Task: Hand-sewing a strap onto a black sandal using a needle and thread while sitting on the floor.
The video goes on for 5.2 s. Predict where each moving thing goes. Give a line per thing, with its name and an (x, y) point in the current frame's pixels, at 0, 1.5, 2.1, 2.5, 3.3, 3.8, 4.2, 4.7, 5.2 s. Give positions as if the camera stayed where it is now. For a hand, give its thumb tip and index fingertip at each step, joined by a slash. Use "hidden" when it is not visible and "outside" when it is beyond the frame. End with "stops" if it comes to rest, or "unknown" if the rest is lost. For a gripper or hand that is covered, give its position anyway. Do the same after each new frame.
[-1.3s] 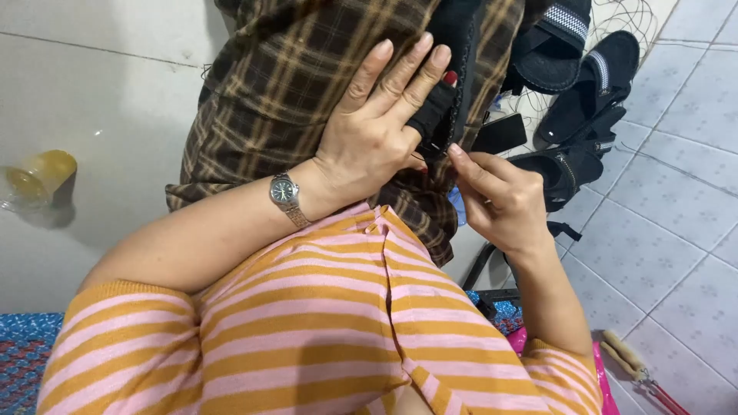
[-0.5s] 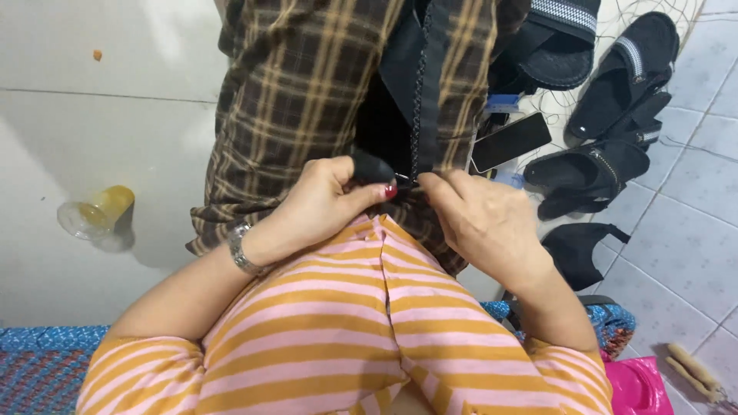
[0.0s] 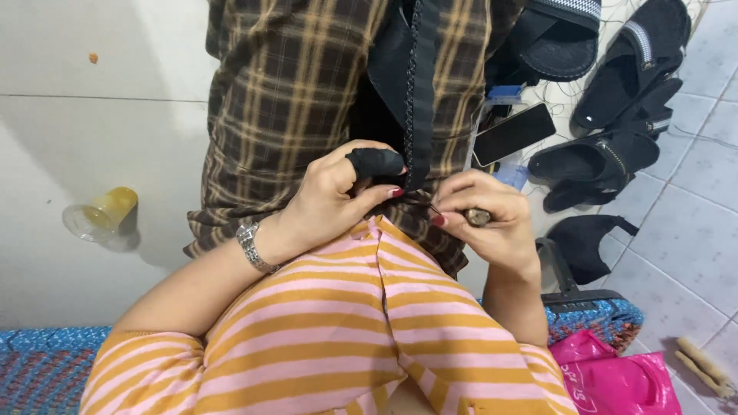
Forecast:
black cross-strap sandal: (406, 81) (360, 89) (359, 90) (370, 90) (373, 81) (369, 79) (372, 83) (355, 78) (355, 87)
wooden-handled sewing awl: (466, 214) hidden (385, 203) (388, 196) (375, 193) (363, 186) (379, 203) (333, 176) (356, 185)
left hand: (394, 189)/(399, 168) (355, 211)/(320, 210) (350, 210)/(320, 207) (358, 205)/(329, 201) (358, 200)/(328, 196) (352, 195)/(323, 191) (347, 201)/(321, 196) (333, 190)/(307, 190) (272, 193)/(273, 186)
right hand: (431, 216)/(436, 213) (410, 219)/(390, 189) (388, 213)/(355, 190) (390, 210)/(356, 187) (367, 200)/(353, 179) (365, 199)/(349, 176) (380, 193)/(366, 183) (333, 185)/(325, 166) (353, 194)/(348, 176)

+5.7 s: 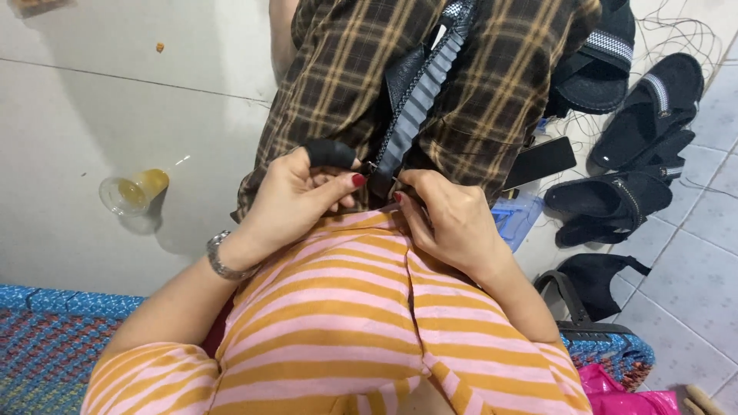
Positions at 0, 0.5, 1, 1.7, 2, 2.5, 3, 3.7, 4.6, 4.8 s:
black cross-strap sandal: (420, 90) (423, 88) (430, 102) (411, 95) (416, 98) (415, 94) stops
wooden-handled sewing awl: (404, 187) hidden hidden (447, 218) (450, 209) (434, 225) (675, 285) (435, 207) (417, 191) (412, 190)
left hand: (353, 183)/(353, 159) (383, 197)/(366, 174) (397, 214)/(374, 190) (382, 194)/(361, 181) (390, 189)/(353, 139) (394, 198)/(392, 162) (375, 197)/(373, 165) (392, 200)/(360, 187) (388, 194)/(363, 191) (387, 195)/(362, 189)
right hand: (402, 194)/(399, 176) (404, 206)/(396, 183) (428, 233)/(412, 204) (418, 218)/(418, 216) (418, 219)/(418, 221) (417, 232)/(419, 201) (724, 262)/(693, 269) (439, 215)/(422, 186) (411, 203)/(387, 178) (401, 197)/(383, 176)

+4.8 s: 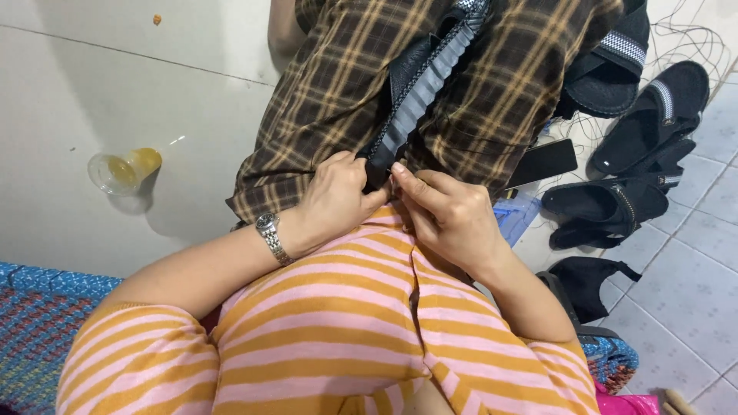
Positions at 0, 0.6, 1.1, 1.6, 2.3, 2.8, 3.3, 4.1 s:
wooden-handled sewing awl: (420, 187) (372, 155) (407, 174) (403, 174) (403, 177) (399, 177) (420, 189) (451, 207)
left hand: (393, 190)/(367, 183) (383, 193)/(364, 181) (342, 181)/(357, 163) (364, 185)/(365, 173) (325, 194)/(325, 173) (354, 181)/(357, 159) (387, 198)/(361, 178) (375, 172)/(367, 151)
right hand: (408, 193)/(391, 171) (391, 179)/(376, 151) (408, 191)/(409, 158) (402, 187)/(399, 167) (401, 187)/(400, 170) (397, 187)/(394, 167) (408, 206)/(399, 184) (422, 200)/(420, 192)

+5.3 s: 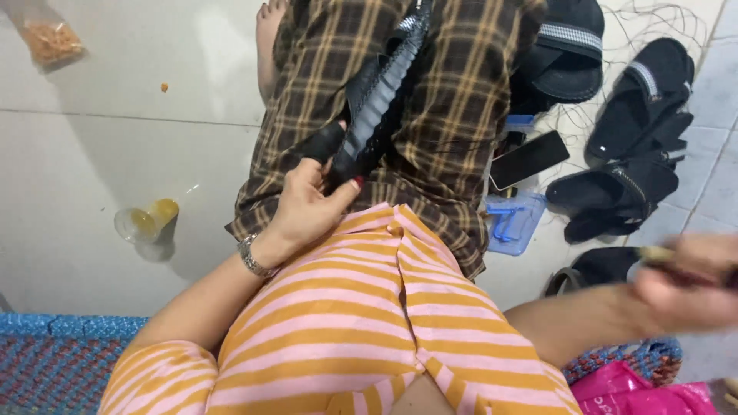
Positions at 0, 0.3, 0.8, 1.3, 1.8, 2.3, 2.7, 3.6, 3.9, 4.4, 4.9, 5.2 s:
black cross-strap sandal: (376, 99) (444, 91) (472, 136) (442, 134) (505, 93) outside (513, 84) (461, 79) (438, 72) (447, 66) (457, 64) (457, 64)
wooden-handled sewing awl: (680, 265) (641, 264) (636, 227) (631, 190) (626, 153) (592, 132) (586, 129) (499, 96) (474, 87) (488, 69) (468, 253) (532, 180)
left hand: (353, 188)/(347, 139) (321, 236)/(330, 194) (375, 171)/(393, 135) (385, 149)/(365, 134) outside (507, 142)/(459, 61) (425, 204)/(430, 174) (275, 61)/(281, 64) (412, 140)/(397, 70) (286, 73)/(265, 71) (425, 290)/(423, 307) (449, 230)/(476, 155)
right hand: (636, 260)/(679, 273) (697, 265)/(700, 239) outside outside (568, 136)/(580, 115) (575, 91)/(574, 84) (554, 98)/(578, 64) (484, 207)/(482, 175) (469, 74)/(474, 22) (445, 63)/(477, 9) (435, 252)/(427, 247) (493, 160)/(495, 147)

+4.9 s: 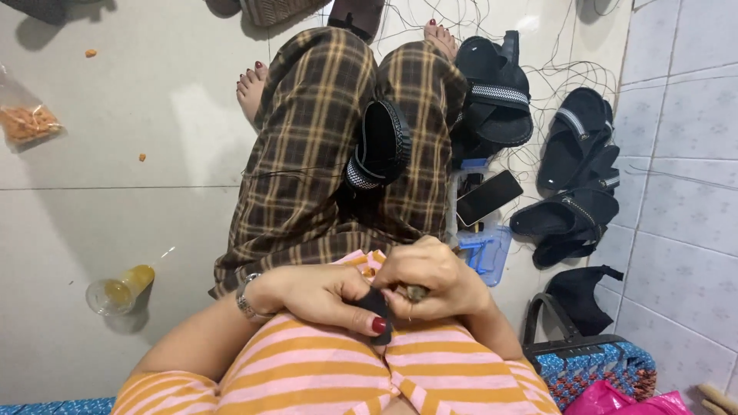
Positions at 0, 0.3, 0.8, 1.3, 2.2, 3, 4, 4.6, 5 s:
black cross-strap sandal: (381, 143) (381, 143) (381, 143) (373, 137) (389, 171) (390, 175) (387, 179) (385, 175) (384, 167)
wooden-handled sewing awl: (412, 293) (457, 225) (405, 252) (398, 153) (459, 207) (453, 216) (456, 218) (453, 213) (448, 204)
left hand: (380, 332)/(381, 348) (393, 274)/(409, 209) (393, 295)/(408, 252) (380, 187)/(366, 166) (400, 173)/(397, 133) (408, 175)/(401, 138) (411, 181)/(380, 144) (406, 181)/(378, 139) (405, 171)/(384, 130)
right hand: (384, 295)/(378, 291) (424, 212)/(424, 200) (382, 228)/(380, 223) (391, 137)/(380, 100) (457, 219)/(425, 184) (451, 226)/(429, 188) (446, 226)/(429, 202) (439, 221)/(427, 199) (425, 210)/(426, 188)

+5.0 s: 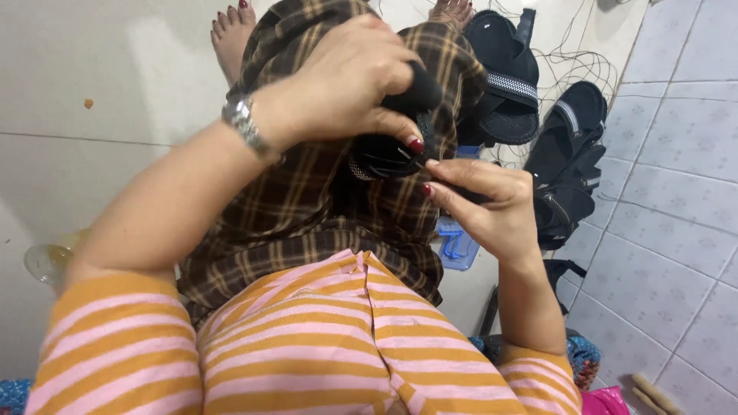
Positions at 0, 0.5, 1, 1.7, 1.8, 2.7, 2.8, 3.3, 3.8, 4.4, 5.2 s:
black cross-strap sandal: (392, 141) (390, 135) (390, 135) (390, 135) (390, 138) (408, 143) (405, 145) (386, 138) (386, 138) (382, 122) (394, 121)
wooden-handled sewing awl: (457, 188) (422, 189) (414, 180) (458, 226) (470, 241) (499, 219) (488, 216) (441, 233) (672, 250) (409, 162) (448, 188)
left hand: (414, 148)/(396, 100) (373, 198)/(367, 190) (379, 204)/(387, 184) (379, 208)/(393, 168) (370, 192)/(382, 153) (415, 192)/(410, 164) (395, 188)/(394, 174) (373, 214)/(374, 205) (54, 78)/(22, 64) (368, 202)/(350, 197) (388, 149)/(372, 159)
right hand: (430, 193)/(435, 168) (417, 197)/(422, 181) (435, 197)/(417, 177) (493, 265)/(467, 218) (455, 253)/(458, 197) (476, 219)/(481, 207) (463, 217)/(456, 210) (408, 230)/(406, 212) (719, 263)/(711, 258) (408, 135)/(402, 100) (412, 172)/(413, 184)

